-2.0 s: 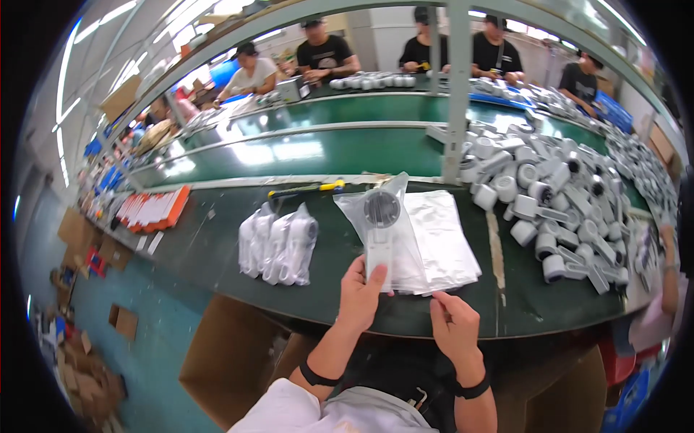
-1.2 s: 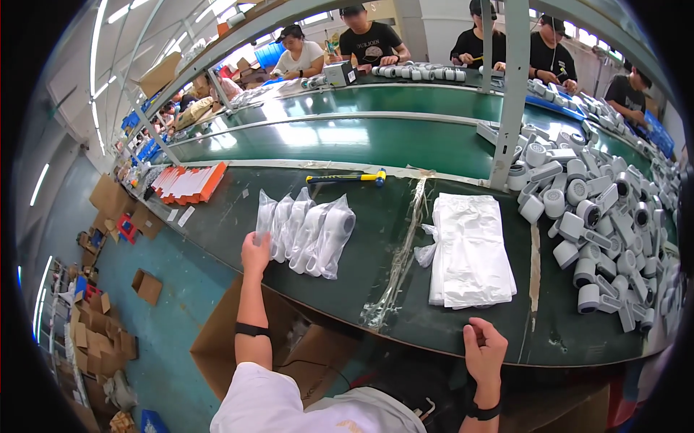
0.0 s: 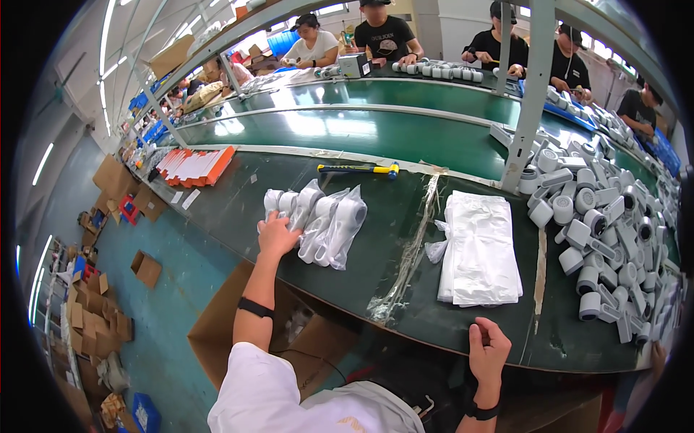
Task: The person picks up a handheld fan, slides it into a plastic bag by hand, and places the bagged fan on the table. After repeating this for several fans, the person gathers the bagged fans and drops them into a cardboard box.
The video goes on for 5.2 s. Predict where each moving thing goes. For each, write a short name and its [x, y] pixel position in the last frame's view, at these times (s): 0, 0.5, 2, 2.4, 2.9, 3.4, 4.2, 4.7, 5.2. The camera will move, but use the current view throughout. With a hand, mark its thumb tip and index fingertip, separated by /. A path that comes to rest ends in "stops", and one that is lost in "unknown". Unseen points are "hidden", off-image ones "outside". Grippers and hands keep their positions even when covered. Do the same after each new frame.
bagged white handheld fan: [271, 208] [270, 211] [285, 330] hidden hidden hidden hidden hidden hidden
bunch of bagged fans: [296, 209] [294, 214] [292, 324] [298, 323] hidden hidden hidden hidden hidden
pair of bagged fans: [333, 228] [333, 228] [333, 228] [333, 228] [333, 228] [342, 228] [225, 280] [294, 328] [292, 326]
left hand: [299, 233]/[288, 224] [297, 241]/[288, 231] [305, 330]/[294, 332] [318, 316]/[318, 309] [249, 281]/[245, 276] [340, 249]/[317, 217] [240, 299]/[226, 296] [299, 338]/[293, 345] [305, 326]/[298, 323]
right hand: [473, 326]/[478, 320] [479, 326]/[481, 323] [498, 325]/[500, 329] [503, 329]/[505, 335] [480, 321]/[482, 325] [471, 324]/[475, 323] [484, 323]/[486, 323] [493, 326]/[495, 326] [495, 330]/[497, 332]

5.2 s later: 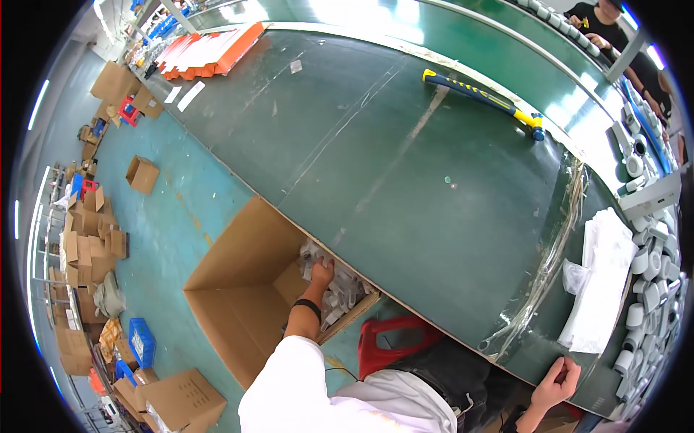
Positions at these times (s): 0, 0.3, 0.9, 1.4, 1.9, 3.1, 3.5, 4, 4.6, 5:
large open cardboard box: [271, 289] [271, 289] [271, 289] [293, 292] [295, 290] [349, 319] stops
white handheld fan: [629, 374] [629, 374] [629, 374] [629, 374] [629, 374] [629, 374] [614, 357] [616, 380] [576, 380] [577, 365]
left hand: [332, 260]/[324, 254] [317, 253]/[315, 251] [416, 251]/[419, 245] [348, 316]/[333, 302] [343, 305]/[334, 298] [410, 303]/[405, 308] [577, 333]/[585, 323] [580, 322]/[581, 312] [601, 317]/[602, 309] [599, 319]/[601, 312]
right hand: [563, 359]/[563, 361] [561, 359]/[561, 359] [553, 355]/[555, 356] [555, 356]/[557, 355] [555, 358]/[558, 357] [608, 377]/[613, 372] [611, 373]/[622, 363] [603, 385]/[609, 380] [565, 389]/[579, 368] [567, 381]/[598, 345]

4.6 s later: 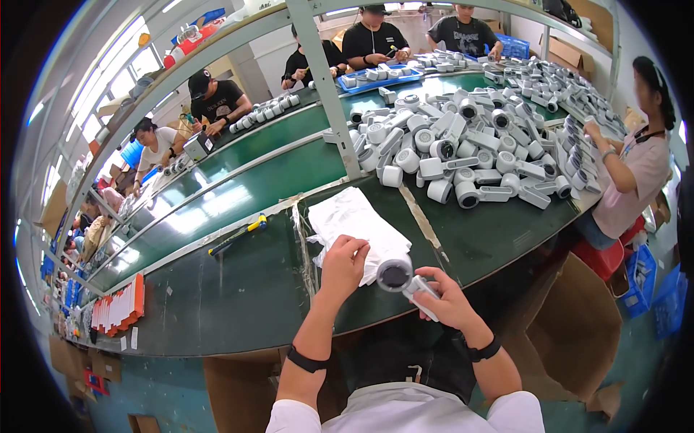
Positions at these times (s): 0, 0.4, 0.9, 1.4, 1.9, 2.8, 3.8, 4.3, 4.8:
white handheld fan: [409, 284] [388, 281] [389, 275] [387, 276] [383, 270] [386, 258] [383, 265] [373, 273] [396, 251]
clear plastic bag: [357, 233] [356, 234] [357, 234] [357, 234] [355, 233] [355, 234] [357, 236] [361, 245] [396, 249]
left hand: [366, 248]/[364, 243] [363, 251]/[362, 246] [355, 251]/[355, 249] [364, 251]/[365, 249] [361, 251]/[361, 247] [370, 265]/[362, 257] [372, 263]/[364, 254] [393, 289]/[402, 279] [401, 296]/[376, 267]
right hand: [418, 295]/[417, 273] [403, 292]/[408, 250] [402, 285]/[397, 259] [404, 285]/[399, 252] [396, 280]/[400, 248] [392, 269]/[392, 250] [390, 286]/[400, 246] [392, 287]/[400, 246] [397, 272]/[399, 254]

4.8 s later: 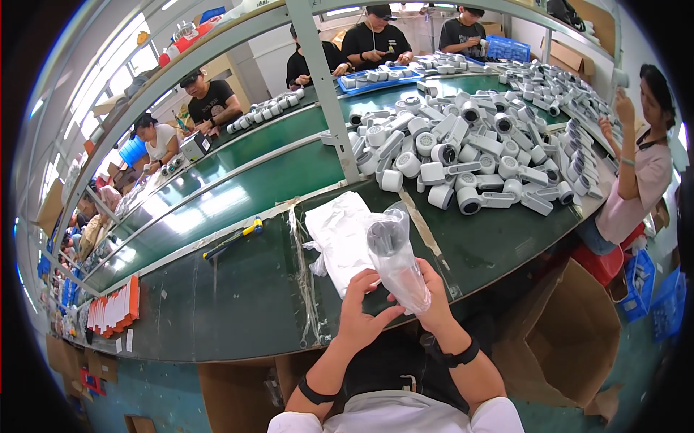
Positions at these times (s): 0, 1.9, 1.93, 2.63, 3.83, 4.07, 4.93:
white handheld fan: [396, 260] [254, 278] [245, 280] [225, 294] [224, 300] stops
clear plastic bag: [396, 258] [258, 274] [250, 276] [225, 292] [224, 300] stops
white handheld fan: [480, 201] [480, 201] [480, 201] [481, 204] [400, 293] [390, 294] [392, 293]
left hand: [400, 306]/[375, 276] [284, 295]/[270, 284] [272, 299]/[258, 289] [243, 307]/[219, 294] [365, 263]/[364, 260] [363, 270]/[362, 266] [363, 280]/[363, 276]
right hand: [396, 281]/[399, 262] [382, 295]/[384, 290] [391, 291]/[392, 288] [495, 216]/[495, 195] [415, 311]/[419, 275] [410, 311]/[417, 262] [410, 306]/[409, 266]

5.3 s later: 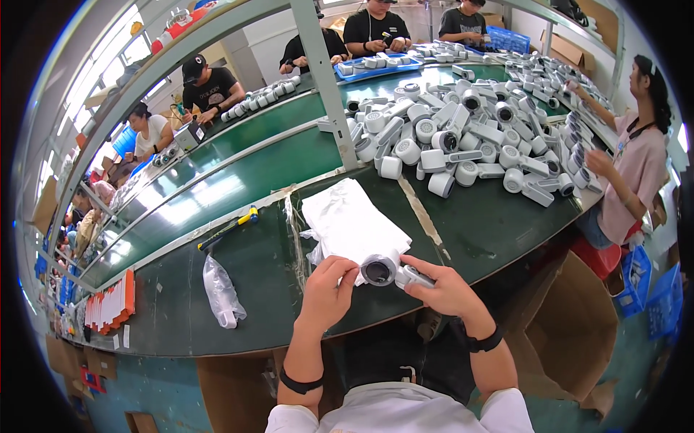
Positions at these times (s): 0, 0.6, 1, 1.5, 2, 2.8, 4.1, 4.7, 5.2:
white handheld fan: [394, 273] [393, 261] [391, 258] [382, 252] [386, 260] [339, 272] [231, 289] stops
clear plastic bag: [357, 234] [386, 255] [391, 254] [387, 247] [383, 253] [346, 275] [231, 289] stops
white handheld fan: [525, 187] [525, 187] [525, 187] [525, 187] [525, 187] [525, 187] [525, 187] [525, 187] [503, 192]
left hand: [355, 271]/[354, 268] [410, 316]/[412, 311] [372, 279]/[371, 264] [377, 278]/[371, 256] [364, 271]/[360, 266] [348, 271]/[355, 261] [263, 297]/[243, 284] [321, 303]/[312, 289] [336, 298]/[327, 281]
right hand: [408, 287]/[404, 259] [401, 275]/[420, 241] [410, 266]/[394, 259] [397, 261]/[385, 257] [399, 260]/[386, 261] [380, 274]/[380, 264] [388, 294]/[389, 290] [530, 201]/[536, 183] [502, 214]/[507, 206]

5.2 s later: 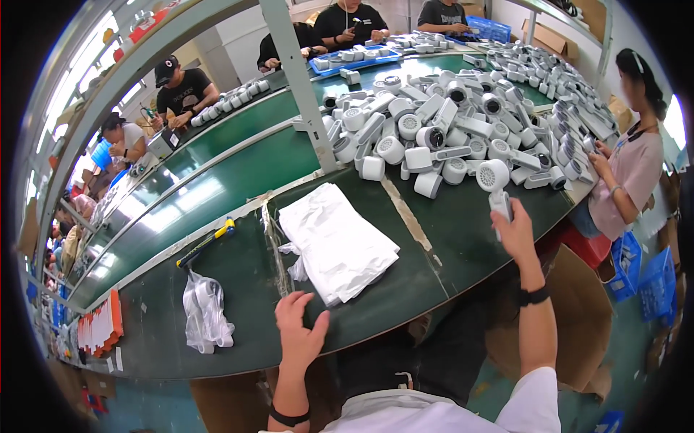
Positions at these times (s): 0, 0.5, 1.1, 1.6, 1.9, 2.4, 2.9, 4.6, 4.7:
white handheld fan: [497, 192] [430, 272] [421, 281] [399, 309] [395, 327] [374, 313] [379, 300] [367, 279] [368, 279]
clear plastic bag: [337, 242] [337, 236] [337, 238] [339, 239] [340, 241] [341, 245] [341, 247] [364, 271] [366, 271]
left hand: [324, 313]/[313, 296] [362, 282]/[355, 271] [352, 263]/[349, 258] [351, 262]/[351, 258] [353, 270]/[357, 267] [347, 280]/[350, 276] [349, 277]/[351, 271] [357, 294]/[361, 274] [356, 293]/[361, 274]
right hand: [496, 213]/[500, 204] [427, 293]/[430, 280] [418, 303]/[419, 288] [406, 326]/[401, 304] [407, 341]/[399, 320] [391, 326]/[380, 275] [390, 317]/[390, 277] [390, 279]/[381, 265] [391, 279]/[383, 264]

